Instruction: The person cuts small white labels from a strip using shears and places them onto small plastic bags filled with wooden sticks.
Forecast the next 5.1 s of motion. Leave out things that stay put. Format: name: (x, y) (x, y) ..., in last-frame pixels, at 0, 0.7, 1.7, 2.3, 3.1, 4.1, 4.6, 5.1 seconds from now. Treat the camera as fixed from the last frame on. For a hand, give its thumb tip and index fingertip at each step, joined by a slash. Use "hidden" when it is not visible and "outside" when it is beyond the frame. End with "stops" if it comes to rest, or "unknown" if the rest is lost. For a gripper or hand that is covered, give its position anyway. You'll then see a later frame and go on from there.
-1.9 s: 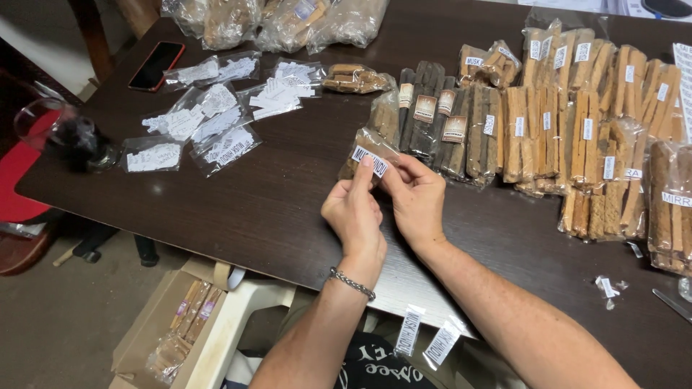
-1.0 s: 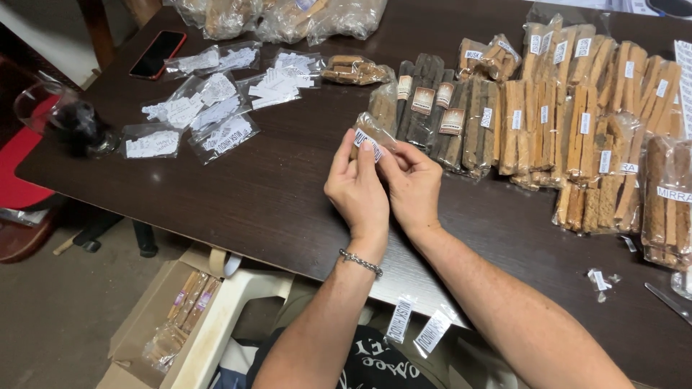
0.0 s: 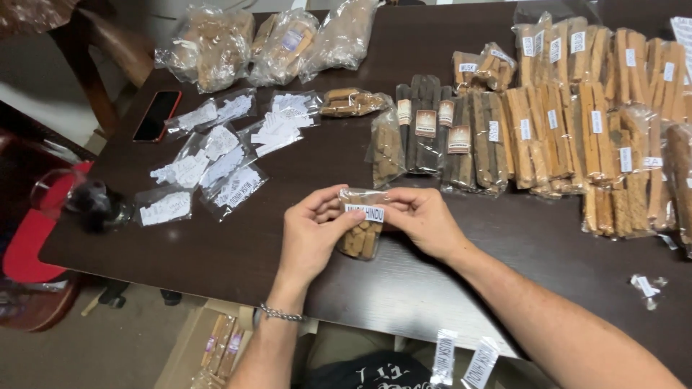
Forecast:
small clear bag of short wooden sticks: (361, 225) (363, 229) (372, 237) (367, 233) (362, 231) (367, 233) (383, 213) (377, 205)
white MUSK HINDU label: (364, 213) (364, 215) (370, 218) (370, 212) (360, 211) (365, 219) (389, 195) (381, 184)
left hand: (364, 216)/(346, 185) (365, 219)/(344, 189) (363, 221)/(368, 216) (347, 208)/(362, 215) (357, 211)/(364, 217) (378, 223)/(372, 211) (377, 173)/(388, 195) (380, 188)/(382, 184)
right hand: (373, 207)/(368, 198) (380, 207)/(377, 201) (393, 201)/(390, 198) (377, 209)/(377, 200) (381, 201)/(373, 201) (373, 205)/(373, 205) (396, 175)/(394, 185) (397, 187)/(398, 174)

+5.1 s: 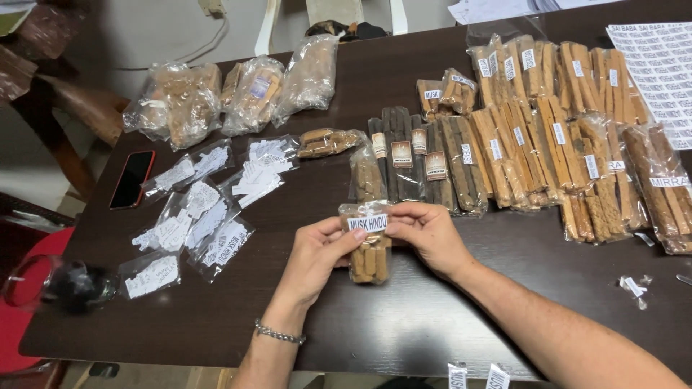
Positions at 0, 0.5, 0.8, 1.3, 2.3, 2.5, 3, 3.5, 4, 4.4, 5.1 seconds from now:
small clear bag of short wooden sticks: (368, 243) (361, 160) (382, 87) stops
white MUSK HINDU label: (368, 224) (357, 138) (382, 65) stops
small clear bag of light brown wooden pieces: (327, 143) (327, 143) (327, 143) (327, 143) (327, 143) (347, 183) (283, 161) (330, 212) (358, 230) (366, 237) (343, 243)
small clear bag of darker brown wooden sticks: (368, 177) (368, 177) (368, 177) (368, 177) (385, 246) (391, 255) (399, 254) (373, 273) (375, 316) stops
left hand: (368, 231)/(369, 224) (359, 142)/(360, 147) (385, 69)/(368, 74) (347, 91)/(339, 82) (374, 265)/(378, 227) (334, 205)/(346, 156) (266, 135)/(272, 125) (327, 179)/(357, 169) (331, 173)/(336, 140) (346, 188)/(359, 165) (356, 228)/(368, 247)
right hand: (384, 224)/(382, 209) (399, 202)/(392, 225) (380, 226)/(384, 248) (383, 218)/(387, 242) (371, 232)/(372, 205) (374, 233)/(368, 212) (372, 236)/(367, 201) (376, 234)/(376, 203) (375, 247)/(357, 209) (378, 236)/(367, 218) (401, 202)/(380, 219)

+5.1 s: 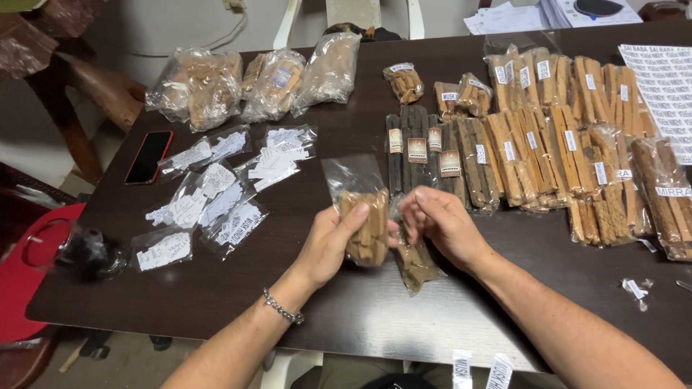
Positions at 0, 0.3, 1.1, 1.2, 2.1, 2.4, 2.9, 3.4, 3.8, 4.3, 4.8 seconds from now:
small clear bag of light brown wooden pieces: (364, 227) (383, 252) (380, 246) (376, 245) (377, 242) (386, 225) (380, 234) (382, 230) (388, 219) (384, 227) (386, 219)
white MUSK HINDU label: (462, 371) (462, 371) (462, 371) (462, 371) (462, 371) (462, 371) (462, 371) (462, 371) (462, 371) (459, 376) (376, 247)
left hand: (384, 209)/(390, 230) (399, 224)/(390, 251) (357, 232)/(367, 235) (369, 232)/(347, 224) (378, 218)/(367, 213) (379, 261)/(355, 224) (376, 249)/(373, 237) (364, 246)/(344, 227) (437, 374)/outside (459, 370)/outside (371, 259)/(384, 272)
right hand: (419, 194)/(397, 211) (398, 209)/(384, 210) (384, 233)/(381, 223) (381, 239)/(380, 229) (387, 233)/(378, 210) (402, 217)/(395, 195) (390, 225)/(384, 198) (390, 226)/(388, 194) (397, 217)/(397, 193) (390, 227)/(390, 200) (394, 224)/(398, 202)

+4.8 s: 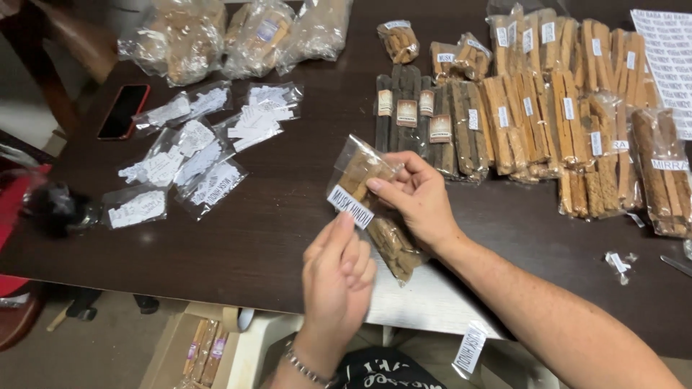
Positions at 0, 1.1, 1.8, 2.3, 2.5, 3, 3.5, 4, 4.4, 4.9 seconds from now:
small clear bag of light brown wooden pieces: (363, 178) (366, 176) (367, 170) (363, 174) (355, 186) (362, 192) (362, 200) (363, 207) stops
white MUSK HINDU label: (350, 206) (349, 184) (356, 176) (352, 175) (349, 185) (358, 185) (356, 193) stops
left hand: (345, 219)/(356, 232) (351, 174)/(358, 198) (356, 157)/(388, 194) (333, 168)/(339, 205) (283, 163)/(300, 185) (306, 181)/(310, 186) (340, 191)/(340, 202) (345, 198)/(334, 193) (320, 178)/(333, 189) (349, 195)/(342, 207)
right hand: (372, 185)/(379, 163) (367, 196)/(383, 165) (369, 203)/(388, 160) (369, 186)/(377, 156) (371, 192)/(373, 163) (379, 189)/(378, 170) (377, 196)/(374, 177) (375, 197)/(371, 179) (375, 194)/(370, 180) (382, 190)/(365, 180)

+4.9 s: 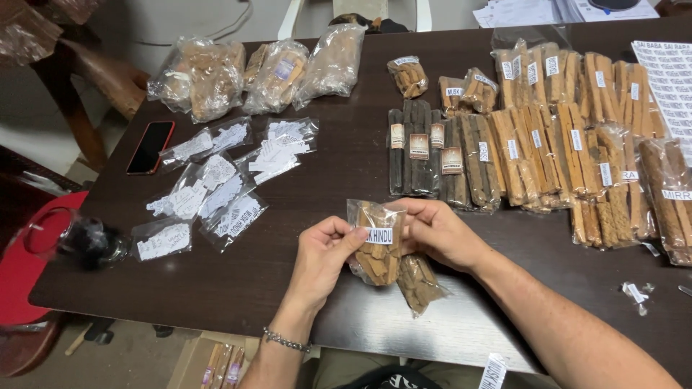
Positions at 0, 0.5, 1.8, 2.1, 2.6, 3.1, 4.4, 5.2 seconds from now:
left hand: (366, 230)/(360, 241) (365, 232)/(360, 242) (335, 234)/(334, 235) (362, 237)/(365, 230) (359, 239)/(357, 242) (373, 247)/(363, 229) (372, 249)/(367, 232) (370, 237)/(364, 229)
right hand: (398, 224)/(381, 213) (390, 248)/(376, 220) (392, 243)/(374, 211) (390, 246)/(376, 213) (387, 247)/(373, 216) (394, 245)/(371, 216) (387, 262)/(374, 219) (388, 257)/(372, 218)

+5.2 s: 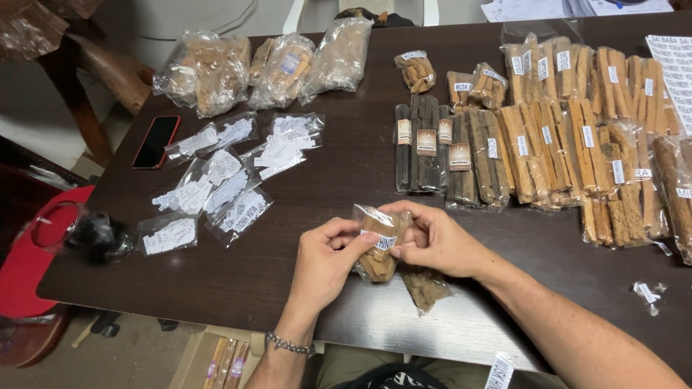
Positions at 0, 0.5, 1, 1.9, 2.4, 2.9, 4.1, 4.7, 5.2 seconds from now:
small clear bag of light brown wooden pieces: (379, 244) (378, 246) (382, 218) (461, 68) (445, 79) stops
white MUSK HINDU label: (379, 240) (379, 242) (380, 212) (452, 63) (445, 67) stops
small clear bag of darker brown wooden sticks: (425, 284) (425, 284) (425, 284) (425, 284) (425, 284) (422, 248) (364, 267) (366, 246) (365, 257)
left hand: (378, 234)/(372, 226) (368, 232)/(371, 234) (409, 255)/(350, 191) (460, 82)/(445, 55) (466, 113)/(432, 108) (442, 280)/(446, 275) (381, 279)/(382, 238) (349, 209)/(360, 208) (365, 233)/(367, 230)
right hand: (395, 254)/(380, 215) (386, 237)/(366, 214) (396, 223)/(384, 192) (406, 203)/(414, 213) (427, 177)/(424, 196) (430, 186)/(422, 189) (352, 204)/(342, 178) (367, 290)/(354, 229) (378, 288)/(378, 212)

